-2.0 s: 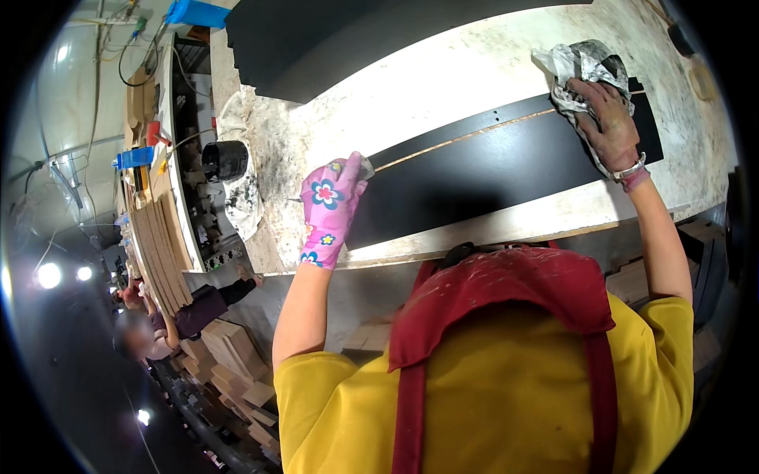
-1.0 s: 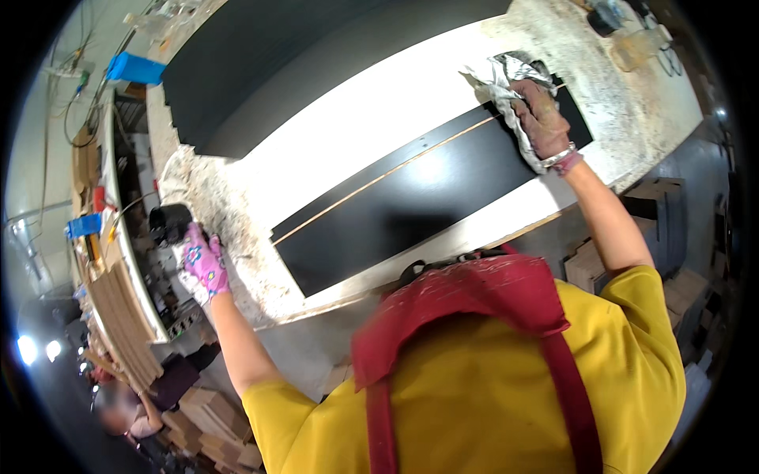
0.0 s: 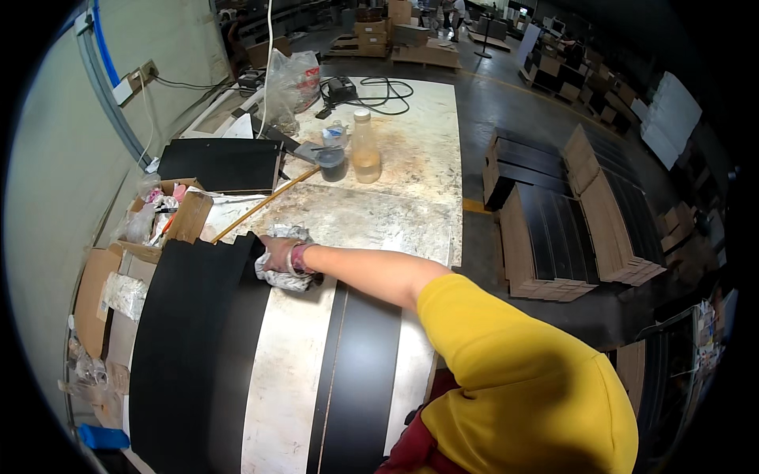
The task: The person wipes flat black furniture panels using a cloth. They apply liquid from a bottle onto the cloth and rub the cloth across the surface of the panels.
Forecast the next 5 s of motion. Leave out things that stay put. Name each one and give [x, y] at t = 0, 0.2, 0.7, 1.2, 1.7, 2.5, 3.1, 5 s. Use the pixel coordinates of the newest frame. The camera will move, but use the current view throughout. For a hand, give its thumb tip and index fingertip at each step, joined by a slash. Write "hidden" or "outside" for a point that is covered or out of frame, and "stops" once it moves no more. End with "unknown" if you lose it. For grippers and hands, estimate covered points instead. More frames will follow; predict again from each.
stained white cloth: [287, 263] [276, 275] [336, 254] [270, 419] [284, 278] outside [344, 203] [286, 398]
black grooved panel: [235, 361] [228, 381] [287, 419] [301, 380] [310, 413] [306, 413] [306, 393] [346, 450]
left hand: outside outside outside outside outside outside outside [355, 447]/[326, 441]
right hand: [266, 270]/[265, 245] [252, 279]/[253, 251] [313, 246]/[305, 239] [290, 446]/[279, 449] [289, 296]/[276, 287] outside [331, 205]/[336, 191] [305, 385]/[272, 388]

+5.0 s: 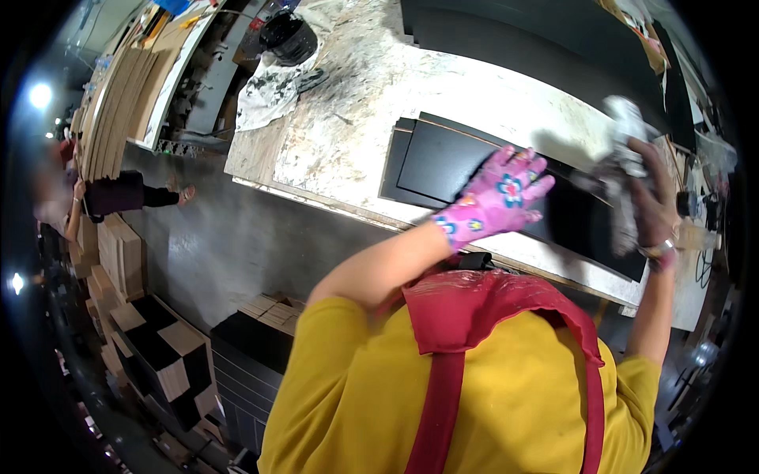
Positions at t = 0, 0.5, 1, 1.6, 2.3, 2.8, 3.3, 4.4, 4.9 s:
stained white cloth: [620, 160] [416, 132] [540, 98] [564, 141] [561, 138] [559, 137] [562, 138] [348, 119] [357, 135]
black grooved panel: [522, 196] [547, 215] [511, 178] [518, 183] stops
small dark sponge: [313, 79] [313, 79] [313, 79] [313, 79] [388, 128] [364, 158] [376, 117] [322, 66] [322, 66]
left hand: [523, 206]/[534, 175] [550, 226]/[558, 190] [546, 212]/[551, 191] [290, 72]/[291, 61] [396, 138]/[388, 118] [365, 169]/[359, 145] [362, 122]/[361, 114] [528, 192]/[531, 160] [529, 179]/[524, 141]
right hand: [638, 186]/[637, 152] [386, 156]/[376, 152] [582, 88]/[576, 74] [580, 195]/[583, 170] [578, 190]/[585, 169] [578, 188]/[585, 168] [581, 187]/[585, 168] [381, 144]/[368, 144] [390, 183]/[372, 180]

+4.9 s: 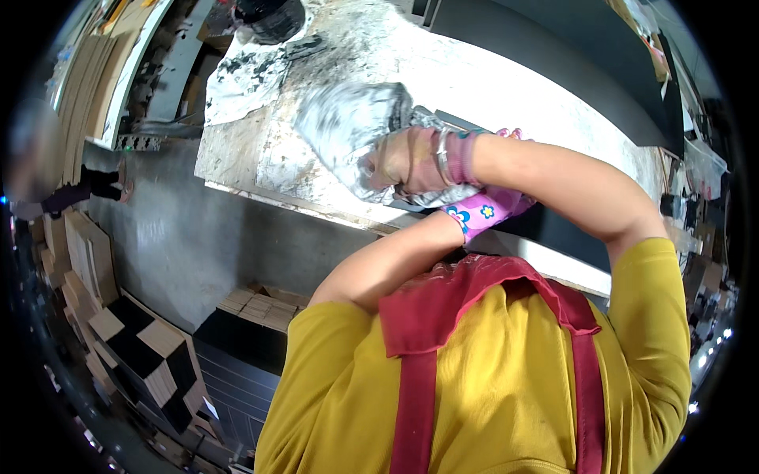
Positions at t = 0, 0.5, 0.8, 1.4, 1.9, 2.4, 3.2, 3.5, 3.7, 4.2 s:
stained white cloth: [353, 130] [373, 90] [403, 89] [645, 263] [625, 288] [628, 288] [631, 204] [636, 223] [621, 223] [628, 237]
black grooved panel: [546, 219] [546, 219] [546, 219] [582, 225] [554, 205] [544, 202] [547, 196] [529, 200] [512, 205] [517, 204]
left hand: [538, 187]/[541, 150] [538, 198]/[543, 161] [526, 203]/[534, 163] [497, 183]/[510, 148] [511, 230]/[523, 182] [514, 240]/[545, 202] [546, 206]/[569, 175] [557, 203]/[563, 164] [562, 208]/[566, 170] [393, 63]/[385, 50]
right hand: [393, 187]/[372, 183] [396, 131]/[388, 124] [411, 145]/[403, 139] [664, 281]/[663, 281] [627, 267]/[629, 264] [626, 268]/[631, 266] [638, 212]/[637, 203] [641, 231]/[644, 225] [620, 239]/[625, 234] [636, 255]/[639, 250]

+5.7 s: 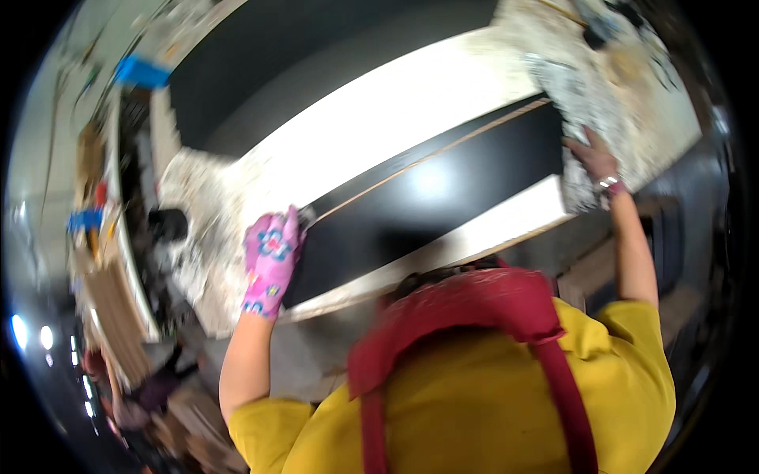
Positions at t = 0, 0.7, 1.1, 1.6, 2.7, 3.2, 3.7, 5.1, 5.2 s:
stained white cloth: [578, 130] [569, 127] [584, 137] [361, 169] [525, 37] [554, 121] [534, 75] [583, 98] [586, 90]
black grooved panel: [344, 69] [344, 69] [344, 69] [344, 69] [345, 79] [389, 181] [402, 162] [409, 128] [411, 120]
small dark sponge: [306, 217] [318, 155] [327, 117] [204, 203] stops
left hand: [300, 235]/[293, 208] [543, 95]/[538, 92] [343, 124]/[329, 114] [324, 228]/[305, 195] [186, 182]/[189, 175] [243, 258]/[247, 250] [252, 245]/[260, 246] [221, 219]/[216, 207] [226, 220]/[221, 209]
right hand: [567, 142]/[582, 129] [560, 144]/[567, 131] [606, 147]/[604, 134] [382, 228]/[366, 209] [508, 2]/outside [542, 83]/[536, 60] [548, 65]/[548, 64] [603, 80]/[602, 66] [602, 73]/[595, 49]

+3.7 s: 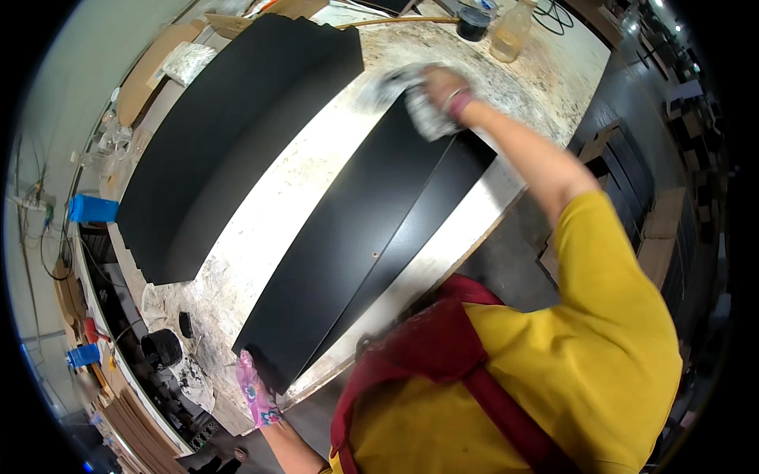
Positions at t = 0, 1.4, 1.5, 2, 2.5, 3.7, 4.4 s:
stained white cloth: [415, 101] [469, 95] [465, 88] [410, 93] [383, 80] [538, 90] [494, 145]
black grooved panel: [338, 231] [321, 207] [320, 200] [302, 206] [318, 202] [333, 178] [330, 174]
left hand: [239, 353]/[247, 351] [204, 339]/[196, 330] [209, 338]/[201, 330] [259, 275]/[236, 259] [277, 253]/[262, 251] [276, 256]/[261, 253] [268, 263]/[250, 258]
right hand: [423, 85]/[423, 83] [479, 68]/[474, 54] [472, 63]/[459, 44] [401, 58]/[416, 37] [382, 100]/[380, 95] [561, 46]/[552, 45] [491, 146]/[488, 116]

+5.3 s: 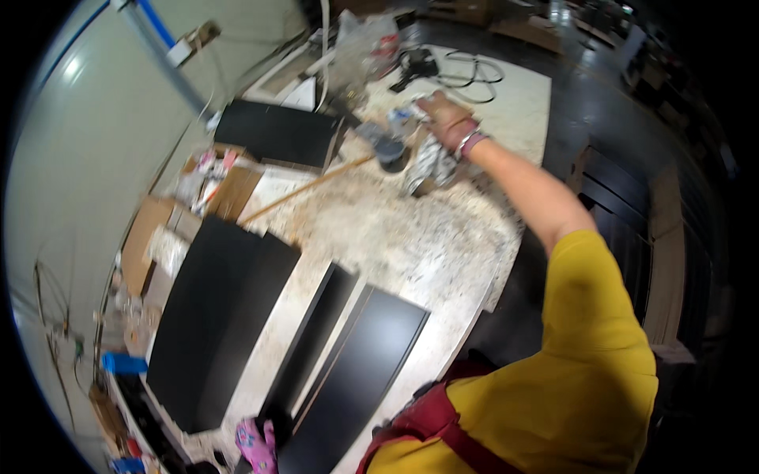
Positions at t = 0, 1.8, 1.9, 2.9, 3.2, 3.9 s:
stained white cloth: [429, 156] [453, 151] [456, 149] [327, 335] [323, 329] [389, 266]
black grooved panel: [308, 344] [308, 341] [311, 340] [288, 385] [287, 389] [295, 366]
right hand: [424, 123]/[417, 105] [444, 121]/[432, 87] [455, 118]/[444, 84] [305, 334]/[289, 328] [313, 343]/[289, 341] [384, 233]/[359, 213]

